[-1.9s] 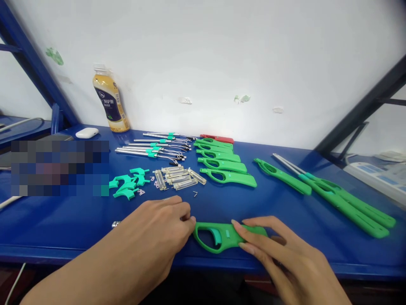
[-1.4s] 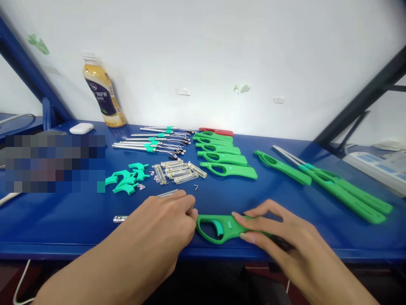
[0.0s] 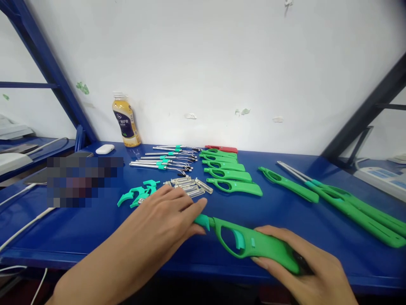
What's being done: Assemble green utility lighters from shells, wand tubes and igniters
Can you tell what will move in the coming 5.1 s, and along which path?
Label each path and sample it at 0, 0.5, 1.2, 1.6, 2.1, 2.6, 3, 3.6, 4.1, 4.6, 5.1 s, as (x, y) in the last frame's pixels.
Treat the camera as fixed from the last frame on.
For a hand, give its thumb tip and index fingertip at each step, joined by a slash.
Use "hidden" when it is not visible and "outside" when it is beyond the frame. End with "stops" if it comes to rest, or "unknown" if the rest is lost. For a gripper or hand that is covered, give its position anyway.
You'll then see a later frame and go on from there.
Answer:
green utility lighter with metal wand: (232, 237) (236, 241) (209, 256) (193, 265) (196, 252) (193, 234) stops
small red-handled screwdriver: (301, 263) hidden hidden hidden (257, 254) (259, 242) (261, 232) (264, 218) (260, 229) (257, 241) (266, 254)
tiny screw: hidden hidden hidden hidden hidden (203, 203) (202, 206) (227, 212) (225, 222) stops
left hand: (203, 227)/(208, 211) (208, 222)/(218, 222) unknown

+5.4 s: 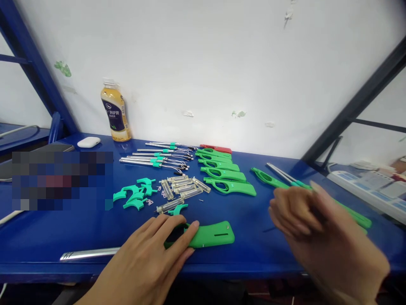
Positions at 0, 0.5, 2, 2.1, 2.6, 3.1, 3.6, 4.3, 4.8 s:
small red-handled screwdriver: (276, 227) (245, 211) (240, 216) (240, 215) (242, 213) (242, 213) (240, 214) (248, 203) (246, 202)
right hand: (307, 182)/(318, 235) (260, 150)/(280, 194) (251, 163)/(268, 204) (255, 161)/(272, 204) (259, 159)/(276, 202) (259, 157)/(276, 201) (259, 156)/(277, 201) (253, 180)/(237, 177) (234, 198)/(237, 179)

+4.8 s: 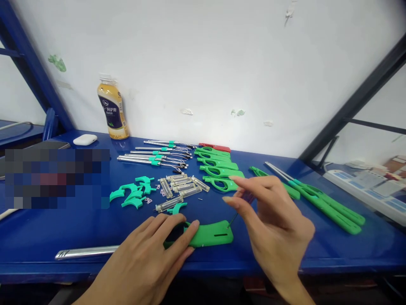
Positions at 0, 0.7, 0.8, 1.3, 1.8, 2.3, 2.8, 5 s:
green utility lighter with metal wand: (197, 236) (195, 237) (196, 237) (198, 235) (200, 234) (196, 247) (196, 245) hidden
small red-handled screwdriver: (246, 201) (243, 204) (244, 202) (245, 202) (247, 205) (250, 199) (253, 206) hidden
right hand: (234, 196)/(237, 178) (244, 197)/(242, 178) (245, 194)/(236, 176) (243, 200)/(237, 181) (248, 199)/(243, 183) (241, 200)/(242, 184) (254, 195)/(242, 187) unknown

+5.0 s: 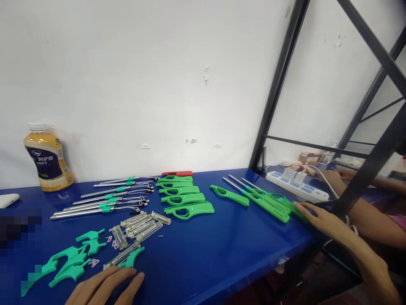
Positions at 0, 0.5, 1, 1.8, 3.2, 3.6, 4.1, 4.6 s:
green lighter shell half with open interior: (230, 197) (229, 197) (232, 247) (204, 253) (191, 278) stops
green lighter shell cover half: (231, 195) (229, 194) (230, 242) (231, 212) stops
metal wand tube with teal collar and wired igniter: (105, 209) (105, 209) (105, 209) (105, 209) (136, 292) (139, 286) (138, 289) (132, 291)

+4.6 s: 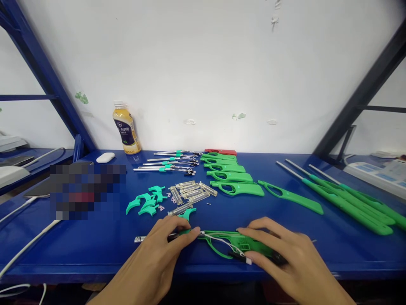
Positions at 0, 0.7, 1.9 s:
left hand: (174, 239)/(202, 228) (180, 234)/(206, 229) (183, 239)/(202, 219)
right hand: (246, 249)/(237, 234) (248, 248)/(235, 235) (252, 243)/(238, 232)

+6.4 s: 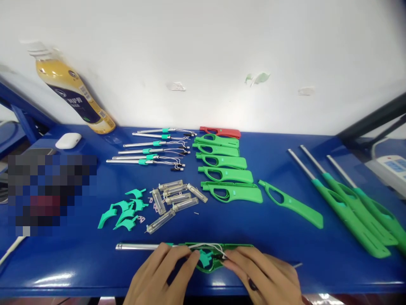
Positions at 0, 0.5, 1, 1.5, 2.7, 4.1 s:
small red-handled screwdriver: (255, 283) (258, 286) (259, 286) (254, 282) (255, 279) (247, 277)
green lighter shell half with open interior: (227, 252) (230, 252) (229, 250) (226, 247) (225, 245) (223, 245)
metal wand tube with teal collar and wired igniter: (166, 247) (168, 246) (165, 245) (161, 245) (161, 245) (156, 244)
teal plastic trigger: (205, 258) (210, 258) (212, 258) (210, 256) (213, 255) (207, 252)
right hand: (233, 262)/(226, 254) (237, 263)/(229, 259) (236, 263)/(229, 265) (233, 260)/(224, 259) (242, 259)/(226, 258) (228, 254)/(223, 253)

